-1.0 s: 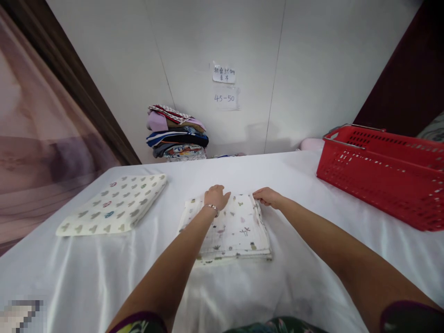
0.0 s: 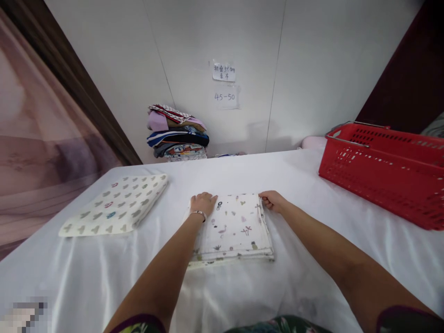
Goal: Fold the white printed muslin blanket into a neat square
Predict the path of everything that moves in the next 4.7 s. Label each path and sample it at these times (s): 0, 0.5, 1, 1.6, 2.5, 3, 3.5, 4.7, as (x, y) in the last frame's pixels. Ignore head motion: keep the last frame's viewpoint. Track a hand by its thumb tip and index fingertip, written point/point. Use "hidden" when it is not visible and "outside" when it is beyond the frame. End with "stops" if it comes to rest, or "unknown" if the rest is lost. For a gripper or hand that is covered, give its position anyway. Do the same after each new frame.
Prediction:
left hand: (216, 195)/(214, 198) (216, 196)/(213, 198) (216, 196)/(213, 198) (216, 196)/(213, 197) (217, 198)/(214, 196) (269, 227)/(265, 212) (270, 232)/(267, 217) (274, 274)/(269, 243)
right hand: (258, 194)/(265, 196) (257, 202)/(258, 201) (258, 201)/(263, 201) (261, 206)/(266, 206) (264, 219)/(262, 212) (266, 213)/(266, 211) (253, 195)/(259, 199) (240, 226)/(236, 213)

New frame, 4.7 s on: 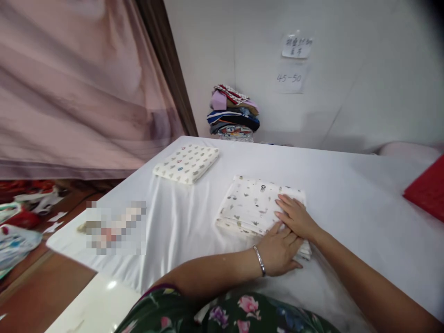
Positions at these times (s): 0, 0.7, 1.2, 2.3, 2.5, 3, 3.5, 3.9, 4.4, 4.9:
left hand: (305, 266)/(307, 237) (217, 220)/(225, 213) (229, 218)/(233, 218) (222, 220)/(227, 219) (217, 221)/(224, 217) (215, 222)/(221, 220) (214, 221)/(218, 218) (231, 220)/(238, 211) (243, 218)/(242, 203) (247, 216)/(244, 204)
right hand: (278, 211)/(275, 198) (286, 246)/(278, 231) (273, 230)/(268, 230) (277, 242)/(270, 235) (283, 246)/(273, 237) (287, 251)/(279, 238) (288, 254)/(279, 240) (288, 253)/(277, 240) (286, 249)/(277, 232) (267, 208)/(271, 196)

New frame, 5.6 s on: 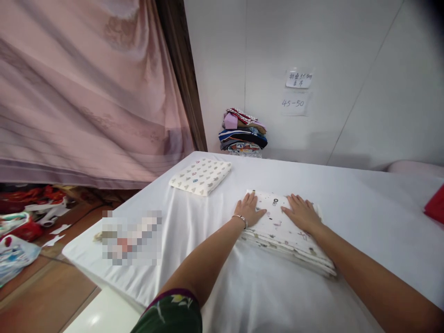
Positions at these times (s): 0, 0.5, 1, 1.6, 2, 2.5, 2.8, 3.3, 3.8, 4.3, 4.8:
white printed muslin blanket: (281, 227) (281, 226) (274, 203) stops
right hand: (283, 207)/(287, 196) (289, 204)/(291, 199) (293, 194)/(300, 192) (285, 216)/(281, 220) (283, 219)/(279, 222) (285, 220)/(279, 221) (285, 220)/(280, 222) (281, 227)/(277, 223) (287, 223)/(280, 226) (287, 225)/(278, 223) (286, 229)/(279, 227)

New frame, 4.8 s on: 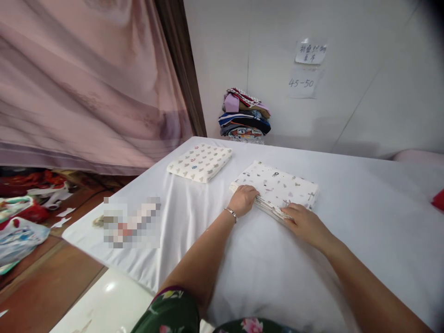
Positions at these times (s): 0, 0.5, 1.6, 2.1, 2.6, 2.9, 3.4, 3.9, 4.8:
left hand: (253, 197)/(260, 195) (233, 189)/(240, 183) (231, 185)/(235, 184) (234, 188)/(240, 181) (248, 190)/(252, 191) stops

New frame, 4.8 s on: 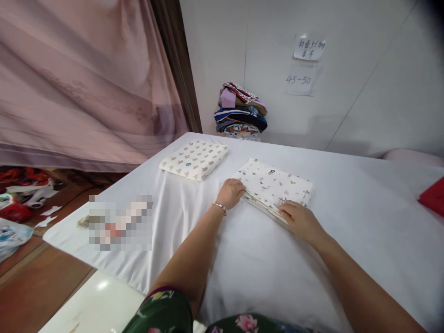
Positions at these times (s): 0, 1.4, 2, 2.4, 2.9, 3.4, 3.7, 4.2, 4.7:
white printed muslin blanket: (270, 189) (270, 188) (269, 189) (269, 188) (270, 187) (270, 188) (270, 189) (273, 191) (286, 210)
left hand: (243, 189)/(247, 191) (250, 198)/(255, 197) (251, 196)/(255, 198) (249, 198)/(254, 198) (249, 199)/(254, 197) (227, 188)/(233, 181) (230, 185)/(232, 180) (233, 196)/(233, 196) (250, 231)/(249, 223)
right hand: (283, 211)/(280, 216) (284, 210)/(280, 212) (284, 210)/(277, 209) (283, 212)/(276, 213) (284, 219)/(275, 212) (288, 228)/(278, 215) (291, 229)/(278, 216) (313, 228)/(297, 215) (341, 246)/(320, 229)

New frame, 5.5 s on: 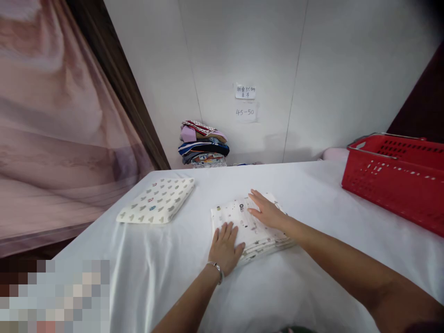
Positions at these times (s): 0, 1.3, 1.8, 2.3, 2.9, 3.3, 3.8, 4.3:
white printed muslin blanket: (251, 228) (255, 228) (255, 230) (249, 200) (246, 223) (247, 234) (249, 234) (251, 235)
left hand: (242, 244)/(238, 228) (233, 215)/(223, 203) (226, 215)/(221, 204) unknown
right hand: (251, 208)/(249, 194) (266, 205)/(264, 194) (265, 206)/(260, 201) (269, 185)/(267, 179) (291, 241)/(277, 236) (296, 259)/(278, 244) (261, 240)/(262, 223) (275, 206)/(278, 210)

